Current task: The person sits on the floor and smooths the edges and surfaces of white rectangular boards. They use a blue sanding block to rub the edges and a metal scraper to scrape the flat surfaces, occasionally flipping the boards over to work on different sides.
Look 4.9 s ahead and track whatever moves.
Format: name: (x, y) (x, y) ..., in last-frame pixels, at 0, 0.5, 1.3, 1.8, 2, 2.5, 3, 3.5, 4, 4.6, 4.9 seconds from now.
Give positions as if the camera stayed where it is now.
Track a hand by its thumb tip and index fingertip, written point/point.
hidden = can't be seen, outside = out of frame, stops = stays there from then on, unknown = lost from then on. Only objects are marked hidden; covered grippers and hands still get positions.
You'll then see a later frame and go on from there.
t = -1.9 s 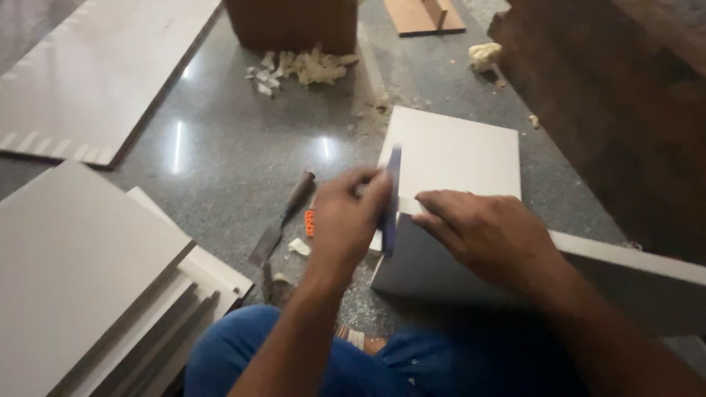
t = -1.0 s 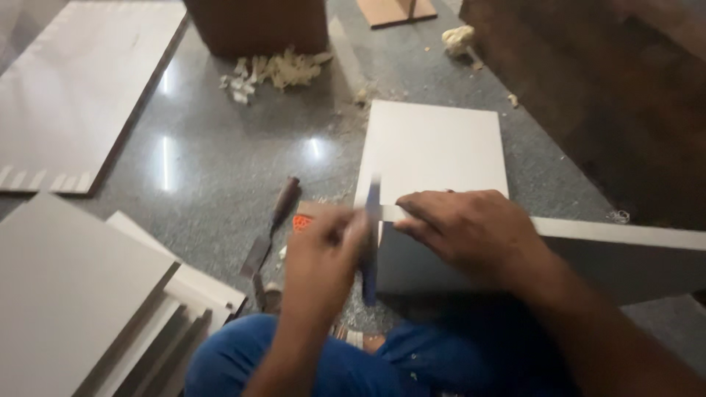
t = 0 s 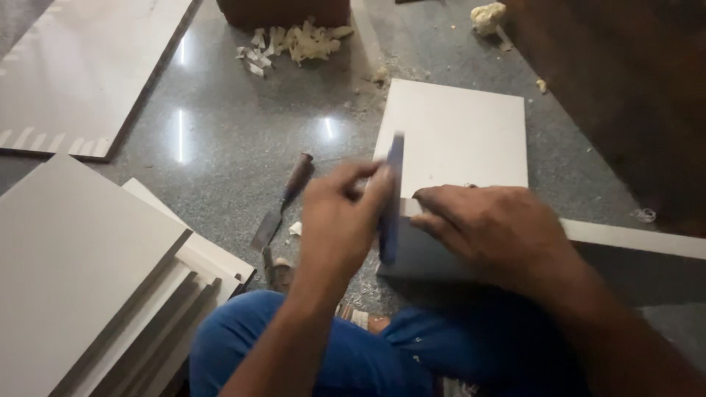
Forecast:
long white laminated board: (557, 260) (559, 259) (553, 258) (564, 256) (558, 250) stops
small blue and red hand plane: (390, 198) (389, 203) (388, 208) (401, 184) (395, 203) (396, 220) (395, 241) (400, 246) (398, 245) (403, 206) (400, 203)
left hand: (386, 178)/(385, 172) (386, 181)/(385, 167) (385, 189)/(382, 175) (397, 162)/(397, 154) (391, 182)/(391, 175) (391, 192)/(392, 188) (395, 213)/(390, 198) (402, 212)/(401, 198) (398, 216)/(399, 200) (398, 188)/(397, 180) (398, 181)/(396, 173)
right hand: (418, 223)/(424, 203) (417, 221)/(422, 199) (414, 214)/(419, 194) (424, 222)/(426, 196) (423, 210)/(424, 187) (427, 206)/(429, 186) (424, 203)/(427, 186) (425, 202)/(428, 182) (422, 204)/(425, 183) (427, 205)/(428, 182) (428, 204)/(430, 181)

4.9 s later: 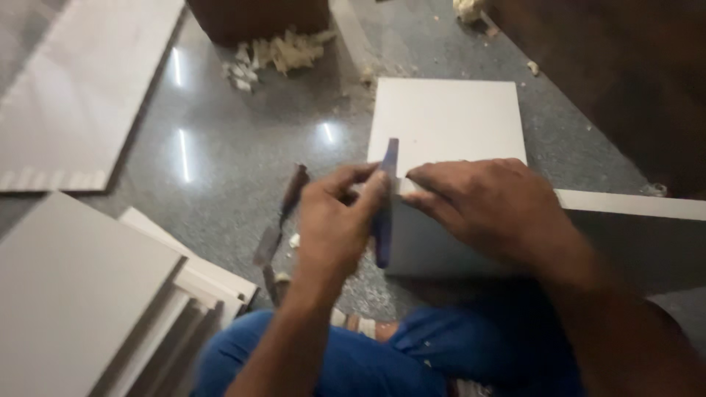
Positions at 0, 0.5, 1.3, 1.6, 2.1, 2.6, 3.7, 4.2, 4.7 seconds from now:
long white laminated board: (552, 238) (564, 246) (550, 265) (518, 253) (491, 188) (229, 156) (53, 301) stops
white rectangular board: (448, 144) (448, 144) (448, 144) (448, 144) (448, 144) (448, 144) (448, 144) (456, 175) (449, 176)
small blue and red hand plane: (385, 204) (376, 177) (342, 229) (311, 229) (309, 255) (371, 291) (316, 257) (317, 213) (333, 218)
left hand: (380, 182)/(379, 174) (368, 152)/(376, 144) (334, 206)/(338, 193) (297, 207)/(300, 196) (285, 241)/(302, 245) (325, 255)/(339, 261) (312, 246)/(298, 239) (323, 201)/(297, 187) (339, 215)/(327, 203)
right hand: (412, 203)/(413, 179) (413, 206)/(417, 184) (424, 228)/(430, 199) (460, 251)/(484, 235) (404, 209)/(412, 192) (116, 234)/(119, 223) (396, 259)/(392, 210) (380, 265)/(357, 229) (384, 264)/(372, 221)

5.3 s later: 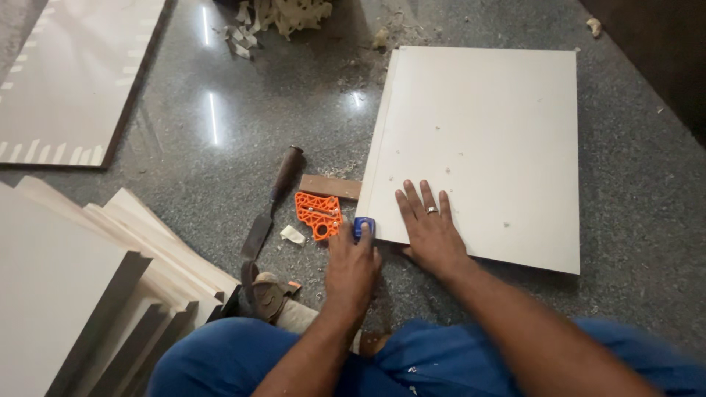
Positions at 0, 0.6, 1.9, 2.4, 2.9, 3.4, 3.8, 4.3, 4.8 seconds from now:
white rectangular board: (481, 150) (481, 150) (481, 150) (481, 150) (481, 150) (481, 150) (481, 150) (472, 162) (474, 167)
small blue and red hand plane: (362, 240) (374, 156) (308, 204) (353, 242) (360, 229) (376, 146) (364, 151) (348, 158) (372, 141)
left hand: (377, 251)/(365, 222) (383, 167)/(375, 147) (311, 180)/(296, 167) (366, 255)/(359, 233) (373, 246)/(366, 232) (388, 157)/(381, 147) (395, 91)/(393, 84) (359, 165)/(350, 163) (381, 156)/(374, 142)
right hand: (405, 252)/(400, 192) (413, 237)/(396, 191) (362, 237)/(374, 183) (394, 249)/(404, 179) (417, 252)/(402, 185) (419, 223)/(404, 186) (429, 226)/(401, 190) (420, 241)/(399, 198) (415, 243)/(393, 207)

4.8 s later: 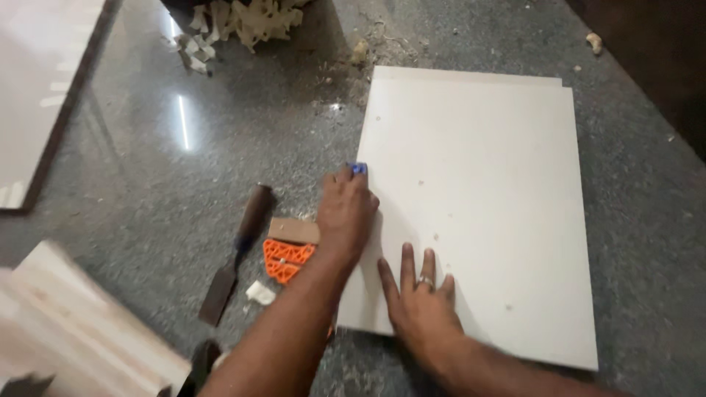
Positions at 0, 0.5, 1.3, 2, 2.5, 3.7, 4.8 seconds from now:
white rectangular board: (471, 212) (471, 212) (471, 212) (488, 198) (485, 187) stops
small blue and red hand plane: (357, 179) (322, 208) (240, 276) (329, 323) (282, 300) (363, 229) (360, 230)
left hand: (368, 197)/(360, 180) (383, 78)/(376, 67) (234, 255)/(242, 245) (334, 332)/(324, 308) (275, 271)/(284, 258) (375, 236)/(350, 223) (372, 231)/(347, 221)
right hand: (411, 306)/(384, 261) (415, 307)/(393, 275) (355, 322)/(344, 265) (394, 334)/(376, 258) (334, 384)/(327, 279) (379, 313)/(399, 233) (385, 316)/(399, 232)

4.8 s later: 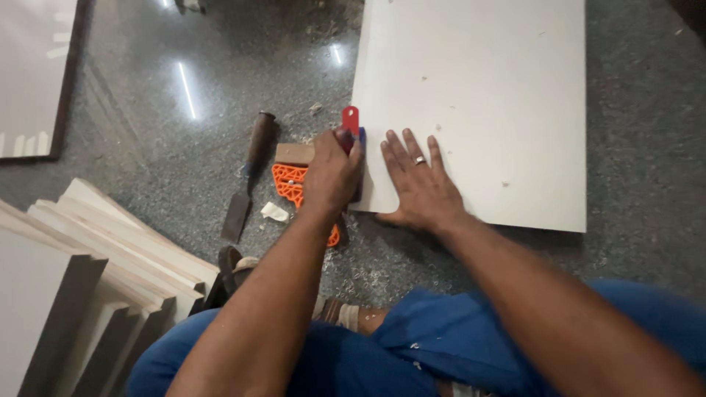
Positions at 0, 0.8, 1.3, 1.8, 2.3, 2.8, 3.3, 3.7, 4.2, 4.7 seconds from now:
small blue and red hand plane: (352, 146) (290, 174) (240, 182) (285, 149) (284, 199) (273, 207) stops
wooden-handled metal chisel scraper: (248, 179) (248, 179) (248, 179) (248, 179) (248, 179) (237, 163) (179, 147) (307, 322) (307, 336) (303, 330)
left hand: (361, 143)/(339, 138) (286, 159)/(272, 165) (233, 162)/(231, 176) (278, 152)/(267, 142) (292, 203)/(295, 209) (252, 167)/(236, 154) (200, 150)/(195, 132) (324, 306)/(324, 273) (345, 340)/(322, 295) (350, 327)/(323, 286)
right hand: (379, 219)/(387, 143) (375, 225)/(363, 158) (362, 246)/(334, 207) (364, 213)/(347, 156) (360, 216)/(345, 154) (362, 215)/(343, 160) (359, 228)/(335, 184) (366, 206)/(360, 220) (344, 233)/(354, 246) (360, 224)/(374, 218)

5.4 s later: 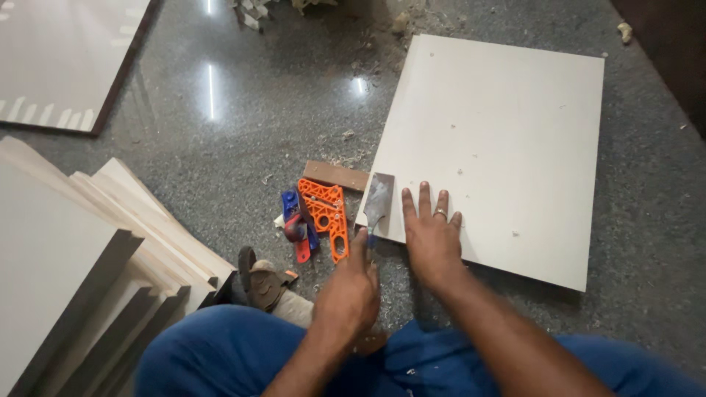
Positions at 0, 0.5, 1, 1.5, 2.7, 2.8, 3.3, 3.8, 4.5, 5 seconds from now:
white rectangular board: (493, 152) (493, 152) (493, 152) (493, 152) (493, 152) (493, 152) (535, 131) (655, 47) (512, 177) (508, 158)
wooden-handled metal chisel scraper: (370, 238) (382, 181) (403, 97) (401, 88) (375, 109) (353, 110) (248, 146) (264, 141) (311, 150) (329, 189)
left hand: (372, 266)/(358, 230) (382, 205)/(367, 175) (397, 118)/(391, 95) (393, 110)/(387, 83) (377, 125)/(361, 102) (355, 123)/(341, 103) (281, 175)/(271, 164) (309, 180)/(295, 180) (334, 204)/(321, 192) (341, 229)/(319, 179)
right hand: (418, 235)/(407, 190) (416, 230)/(406, 185) (424, 230)/(409, 181) (423, 237)/(408, 183) (421, 219)/(410, 175) (426, 213)/(412, 170) (474, 204)/(471, 164) outside (479, 12)/outside (461, 269)/(429, 199)

